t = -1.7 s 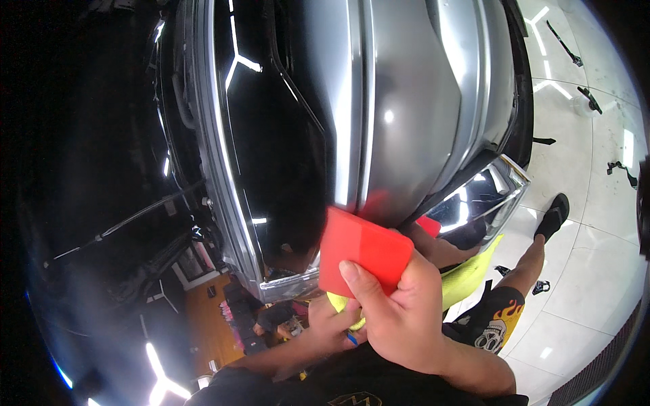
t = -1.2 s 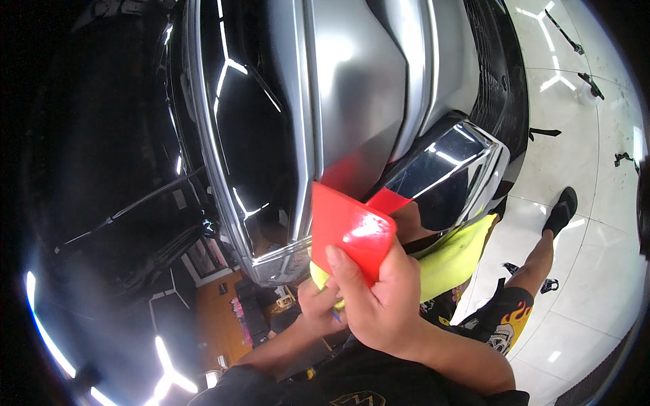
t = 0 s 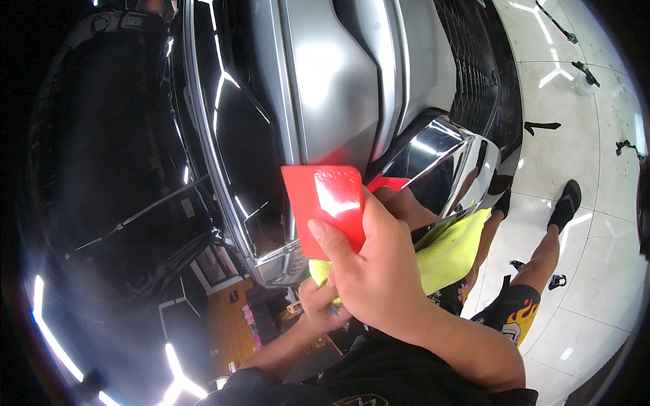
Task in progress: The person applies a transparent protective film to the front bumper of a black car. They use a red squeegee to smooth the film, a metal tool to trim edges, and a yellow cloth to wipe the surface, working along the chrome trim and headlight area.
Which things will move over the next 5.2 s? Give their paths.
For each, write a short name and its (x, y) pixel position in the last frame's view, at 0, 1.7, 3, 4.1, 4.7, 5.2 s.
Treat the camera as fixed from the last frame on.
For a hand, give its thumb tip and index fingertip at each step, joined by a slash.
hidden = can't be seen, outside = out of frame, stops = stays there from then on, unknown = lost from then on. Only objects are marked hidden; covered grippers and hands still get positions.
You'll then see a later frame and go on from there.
red squeegee: (325, 210) (320, 163) (364, 168) (350, 325) (387, 356) outside
yellow microfiber cloth: (439, 259) (385, 284) (383, 276) (451, 291) hidden hidden
metal snap-off utility knife: (334, 311) (340, 311) (339, 299) (310, 319) hidden hidden
left hand: (358, 294)/(353, 275) (362, 291)/(349, 296) (362, 285)/(351, 287) (346, 335)/(356, 316) (370, 355)/(401, 331) outside
right hand: (317, 226)/(328, 207) (305, 172)/(317, 163) (348, 185)/(364, 171) (534, 351)/(531, 301) unknown

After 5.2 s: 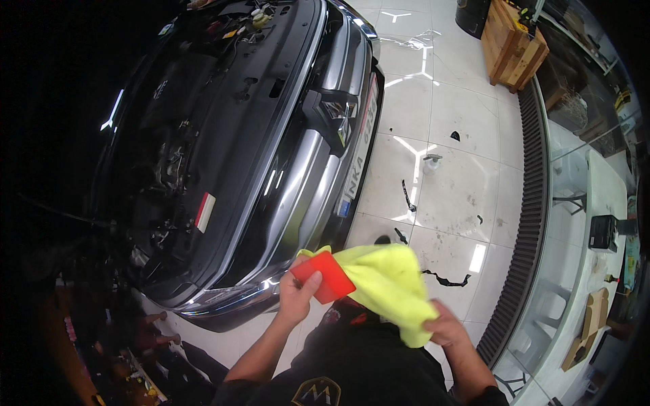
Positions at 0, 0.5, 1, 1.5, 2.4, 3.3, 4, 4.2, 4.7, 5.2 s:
red squeegee: (323, 277) (363, 214) (278, 154) (216, 178) (206, 99) (267, 65) outside outside hidden hidden
yellow microfiber cloth: (386, 284) (428, 216) (466, 133) outside (498, 69) outside (281, 1) stops
metal snap-off utility knife: hidden hidden hidden (196, 180) hidden (253, 60) outside outside (352, 10) (346, 15)
left hand: (319, 276)/(324, 270) (362, 207)/(368, 205) (276, 144)/(273, 146) (208, 167)/(199, 184) (206, 79)/(190, 91) (256, 53)/(250, 64) outside outside (315, 4)/(311, 1) (311, 3)/(310, 0)
right hand: (424, 327)/(406, 309) (477, 229)/(460, 212) (504, 121)/(479, 107) outside (511, 54)/(496, 55) outside outside outside (353, 8)/(351, 12) (353, 12)/(346, 17)

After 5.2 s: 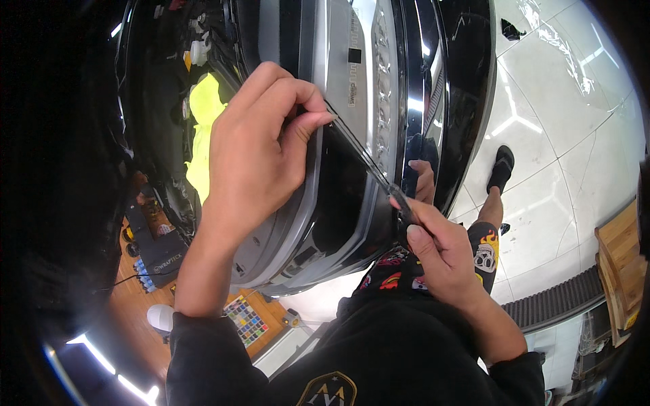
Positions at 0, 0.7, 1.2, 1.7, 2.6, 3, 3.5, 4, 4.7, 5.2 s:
metal snap-off utility knife: (402, 206) (389, 184) (402, 190) (342, 213) (358, 197) (336, 182) (393, 153) (360, 132) (358, 186) (344, 191)
left hand: (315, 114)/(308, 108) (316, 114)/(309, 107) (317, 156)/(312, 146) (320, 125)/(314, 118) (320, 122)/(309, 112) (317, 123)/(306, 113) (311, 107)/(297, 100) (295, 127)/(283, 123) (301, 110)/(284, 106) (293, 141)/(281, 133)
right hand: (412, 229)/(400, 207) (399, 208)/(393, 178) (410, 208)/(403, 184) (362, 215)/(338, 150) (379, 206)/(359, 139) (368, 198)/(337, 138) (462, 137)/(407, 121) (422, 61)/(349, 96) (357, 222)/(359, 205) (337, 226)/(346, 211)

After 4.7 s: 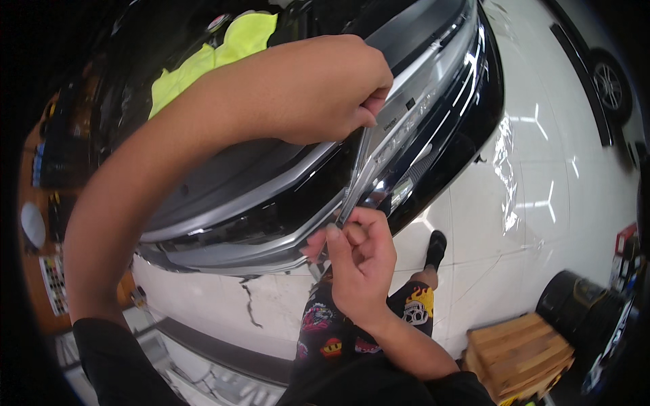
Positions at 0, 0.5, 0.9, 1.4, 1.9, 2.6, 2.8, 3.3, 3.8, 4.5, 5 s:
metal snap-off utility knife: (348, 203) (325, 201) (295, 218) (309, 204) (321, 187) (337, 180) (338, 179) (343, 182) (348, 181) (353, 185) (345, 192)
left hand: (362, 117)/(354, 103) (345, 134)/(348, 121) (302, 149)/(317, 131) (328, 131)/(340, 108) (352, 130)/(358, 121) (368, 131)/(374, 123) (369, 132)/(375, 123) (369, 131)/(376, 122) (375, 127)/(383, 124) (382, 131)/(390, 128) (385, 130)/(392, 129)
right hand: (331, 232)/(338, 219) (303, 228)/(318, 219) (280, 238)/(297, 229) (289, 236)/(308, 225) (296, 223)/(318, 210) (306, 213)/(334, 203) (308, 212)/(336, 204) (318, 213)/(340, 211) (319, 216)/(339, 217) (324, 224)/(341, 224) (318, 226)/(333, 226)

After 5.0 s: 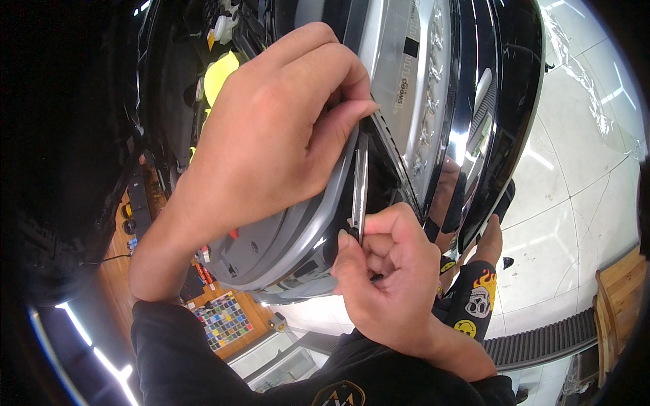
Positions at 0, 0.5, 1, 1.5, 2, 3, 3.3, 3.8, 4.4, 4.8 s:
metal snap-off utility knife: (360, 191) (354, 190) (357, 195) (366, 193) (384, 184) (408, 186) (446, 155) (407, 94) (410, 87) (390, 100)
left hand: (349, 102)/(347, 97) (347, 97)/(343, 93) (350, 98)/(343, 90) (362, 97)/(349, 87) (355, 98)/(336, 88) (350, 103)/(338, 91) (359, 126)/(351, 114) (323, 124)/(327, 112) (349, 134)/(343, 119) (340, 127)/(334, 114)
right hand: (342, 242)/(358, 236) (336, 242)/(351, 237) (345, 245)/(360, 239) (358, 243)/(369, 235) (394, 232)/(397, 221) (406, 239)/(415, 225) (438, 183)/(444, 153) (375, 133)/(374, 119) (381, 125)/(380, 114) (373, 140)/(374, 115)

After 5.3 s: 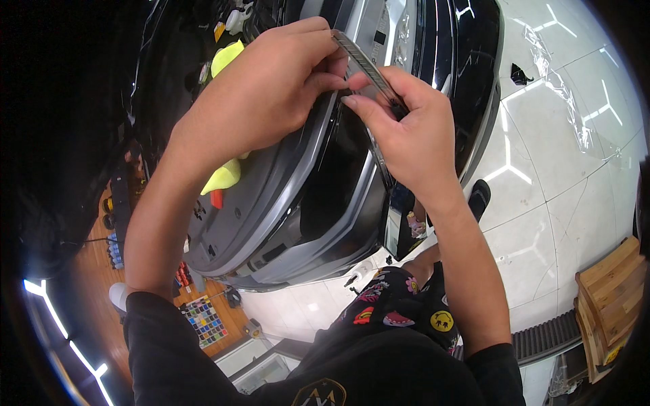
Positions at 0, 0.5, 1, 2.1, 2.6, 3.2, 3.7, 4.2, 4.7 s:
metal snap-off utility knife: (372, 76) (405, 72) (407, 146) (391, 147) (391, 147) (395, 142) (393, 145) (389, 149) (473, 161)
left hand: (327, 77)/(327, 67) (326, 72)/(332, 62) (335, 75)/(332, 65) (338, 76)/(337, 64) (338, 80)/(336, 67) (342, 81)/(337, 69) (338, 81)/(337, 68) (335, 72)/(332, 61) (384, 233)/(370, 218)
right hand: (352, 103)/(360, 84) (374, 92)/(379, 85) (412, 168)/(404, 137) (391, 157)/(390, 127) (393, 157)/(390, 128) (400, 156)/(394, 128) (393, 162)/(394, 133) (391, 162)/(389, 134) (462, 187)/(468, 155)

